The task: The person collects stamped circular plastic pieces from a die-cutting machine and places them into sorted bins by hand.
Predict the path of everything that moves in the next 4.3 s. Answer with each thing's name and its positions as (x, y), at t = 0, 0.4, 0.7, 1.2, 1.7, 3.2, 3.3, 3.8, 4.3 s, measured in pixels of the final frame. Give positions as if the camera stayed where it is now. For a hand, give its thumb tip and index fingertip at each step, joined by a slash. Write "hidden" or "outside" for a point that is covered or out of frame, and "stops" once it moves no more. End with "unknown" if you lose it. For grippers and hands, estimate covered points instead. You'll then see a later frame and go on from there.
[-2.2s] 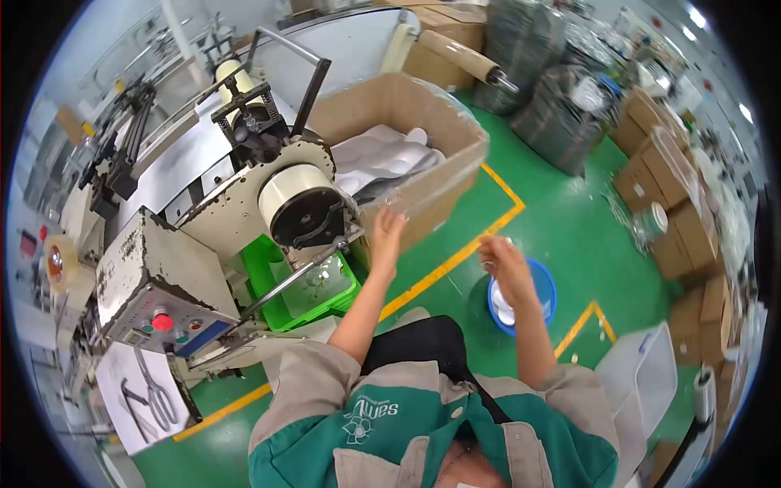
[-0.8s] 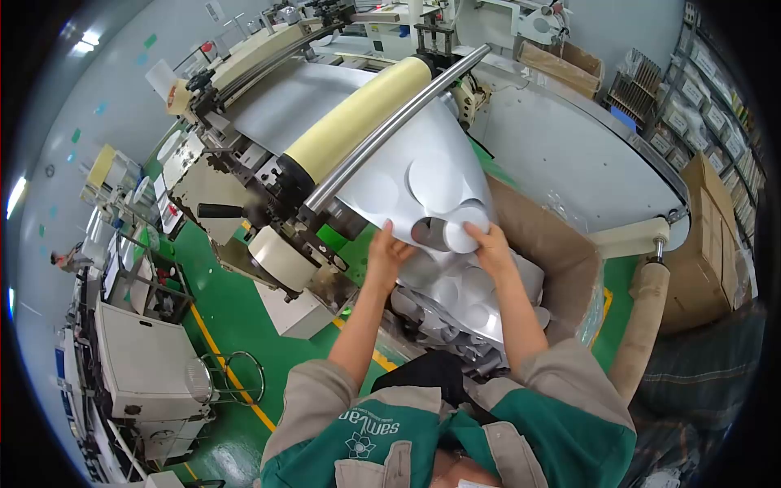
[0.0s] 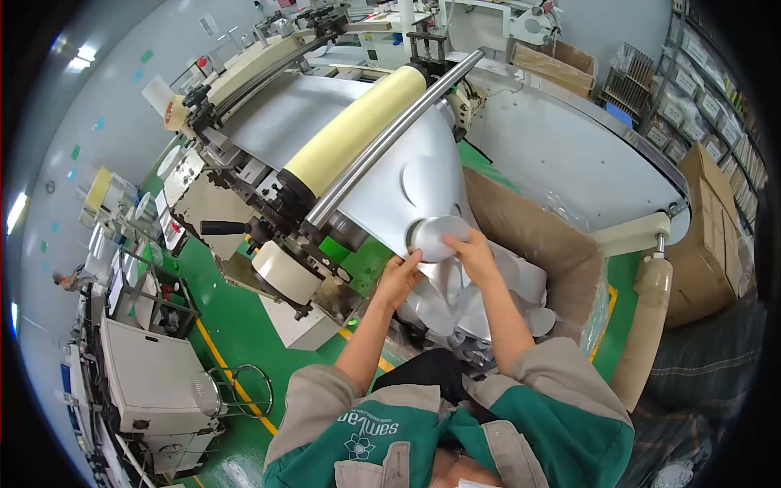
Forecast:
stack of round silver plastic discs: (444, 238) (447, 198) (451, 207) (390, 196) (426, 187) (396, 181) (390, 180) (447, 196) (392, 195)
long silver die-cut plastic sheet: (409, 195) (404, 192) (408, 186) (404, 204) (402, 207) (430, 177) (438, 170) (430, 170) (436, 166)
left hand: (411, 248)/(416, 244) (380, 207)/(385, 201) (367, 209)/(384, 204) (367, 206)/(376, 196) (355, 198)/(364, 188) (335, 197)/(347, 184) (350, 201)/(363, 190) (349, 207)/(363, 199) (370, 210)/(377, 200)
right hand: (451, 236)/(449, 224) (451, 202)/(447, 194) (457, 212)/(456, 201) (393, 198)/(392, 192) (434, 190)/(429, 183) (405, 176)/(401, 170) (394, 178)/(391, 168) (460, 194)/(456, 187) (397, 189)/(396, 180)

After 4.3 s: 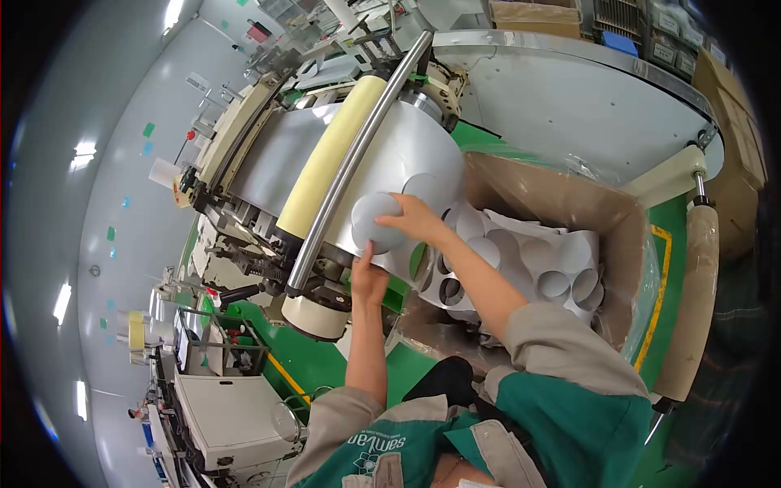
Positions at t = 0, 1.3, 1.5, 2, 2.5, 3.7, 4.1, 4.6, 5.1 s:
stack of round silver plastic discs: (379, 222) (473, 203) (409, 206) (435, 220) (420, 200) (448, 211) (395, 206) (476, 211) (382, 228)
long silver die-cut plastic sheet: (409, 183) (405, 198) (413, 187) (413, 189) (406, 192) (415, 194) (404, 182) (412, 199) (407, 190)
left hand: (364, 242)/(371, 229) (324, 239)/(334, 224) (336, 235)/(346, 220) (358, 242)/(369, 230) (349, 236)/(359, 224) (354, 246)/(369, 231) (342, 235)/(354, 221) (340, 244)/(357, 229) (359, 241)/(371, 227)
right hand: (381, 216)/(381, 205) (473, 202)/(473, 190) (411, 206)/(410, 196) (439, 220)/(441, 207) (426, 201)/(421, 191) (461, 213)/(452, 207) (402, 210)/(398, 198) (478, 212)/(468, 206) (381, 228)/(381, 215)

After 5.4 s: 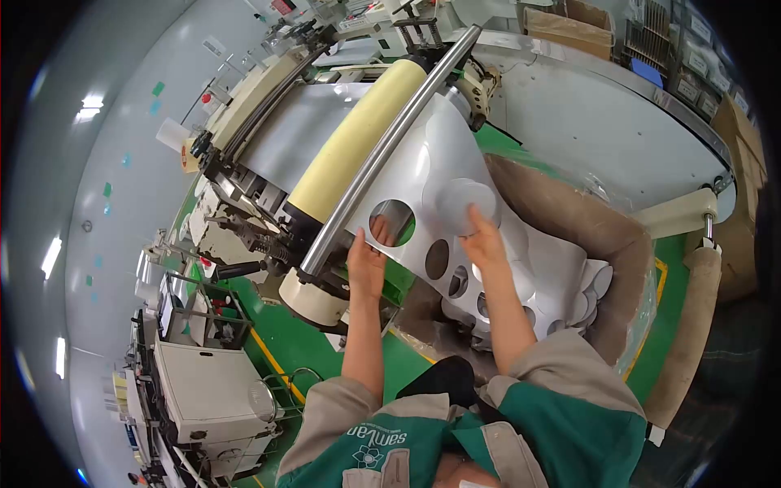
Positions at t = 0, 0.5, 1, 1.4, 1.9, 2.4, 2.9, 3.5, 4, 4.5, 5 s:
stack of round silver plastic discs: (465, 206) (409, 220) (510, 210) (502, 226) (490, 235) (541, 274) (583, 309) (575, 362) (561, 449) (550, 420) (534, 380)
long silver die-cut plastic sheet: (427, 189) (425, 178) (423, 191) (422, 193) (431, 185) (473, 206) (509, 235) (508, 247) (504, 300) (466, 238) (449, 213)
large round silver plastic disc: hidden hidden hidden (446, 202) (470, 207) (556, 262) (580, 285) (580, 337) (568, 440) hidden hidden
left hand: (361, 230)/(376, 218) (373, 231)/(385, 220) (335, 226)/(347, 212) (403, 249)/(416, 237) (469, 225)/(475, 219) (544, 256)/(533, 239) (568, 276)/(565, 268) (561, 343)/(573, 319) (546, 366)/(568, 345) (451, 322)/(446, 312) (454, 279)/(449, 269)
right hand: (473, 208)/(462, 202) (407, 217)/(408, 202) (520, 209)/(507, 205) (510, 218)/(499, 212) (499, 230)/(489, 225) (545, 261)/(536, 251) (593, 304)/(585, 293) (578, 363)/(585, 354) (562, 462)/(566, 460) outside (539, 383)/(542, 372)

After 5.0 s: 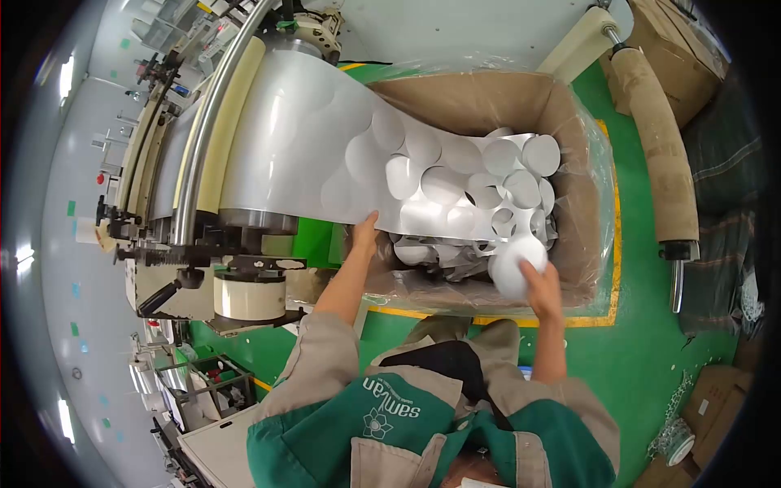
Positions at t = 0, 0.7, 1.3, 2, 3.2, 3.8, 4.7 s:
stack of round silver plastic discs: (517, 265) (508, 197) (478, 201) (494, 177) (468, 159) (439, 169) (398, 158)
long silver die-cut plastic sheet: (342, 152) (376, 138) (372, 130) (365, 127) (318, 131) (292, 142) (304, 132)
left hand: (380, 213)/(372, 208) (410, 198)/(401, 195) (435, 199)/(429, 194) (376, 194)/(373, 190) (341, 185)/(342, 183) (336, 190)/(340, 189) (345, 193)/(345, 189)
right hand: (524, 264)/(521, 253) (513, 193)/(509, 188) (487, 196)/(481, 192) (500, 174)/(494, 170) (479, 155)/(473, 151) (451, 166)/(439, 163) (412, 162)/(405, 156)

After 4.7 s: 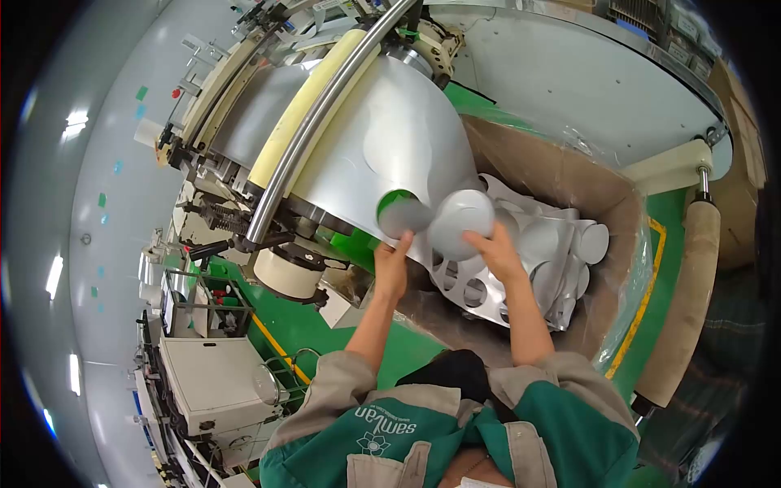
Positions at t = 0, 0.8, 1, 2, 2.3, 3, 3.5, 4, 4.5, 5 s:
stack of round silver plastic discs: (463, 223) (414, 207) (487, 212) (359, 192) (450, 179) (442, 177) (365, 180) (433, 166) (380, 184) (431, 174)
long silver die-cut plastic sheet: (390, 165) (371, 152) (382, 165) (386, 146) (376, 157) (379, 164) (378, 195) (352, 208) (371, 225) (370, 211)
left hand: (405, 234)/(407, 227) (374, 219)/(380, 215) (341, 203)/(347, 195) (334, 204)/(342, 195) (303, 194)/(316, 185) (304, 195)/(315, 185) (326, 198)/(334, 189) (313, 189)/(326, 192) (338, 198)/(350, 185) (322, 190)/(331, 196)
right hand: (472, 235)/(469, 223) (427, 211)/(423, 200) (489, 214)/(483, 204) (365, 194)/(366, 182) (448, 176)/(440, 167) (441, 176)/(432, 168) (363, 182)/(371, 168) (436, 164)/(429, 158) (376, 185)/(381, 174) (435, 177)/(433, 165)

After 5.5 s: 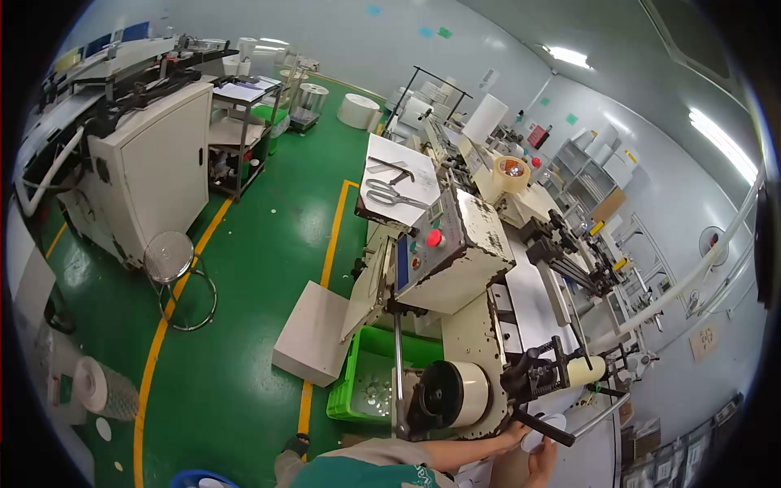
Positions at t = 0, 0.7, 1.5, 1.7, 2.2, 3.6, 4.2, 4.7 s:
stack of round silver plastic discs: (543, 433) outside (402, 320) (368, 273) (314, 194) hidden (407, 139) (403, 130)
long silver die-cut plastic sheet: (561, 409) (541, 449) (399, 171) stops
left hand: (535, 421)/(534, 414) (540, 425)/(536, 422) (340, 388)/(360, 390) (286, 253)/(302, 262) (265, 172)/(263, 177) (380, 119)/(378, 120) (419, 105)/(413, 100) (419, 105)/(414, 103)
right hand: (548, 433)/(550, 423) outside (452, 421)/(459, 423) (382, 343)/(396, 347) (313, 194)/(320, 198) (404, 173)/(405, 176) (406, 137)/(407, 140) (403, 129)/(404, 131)

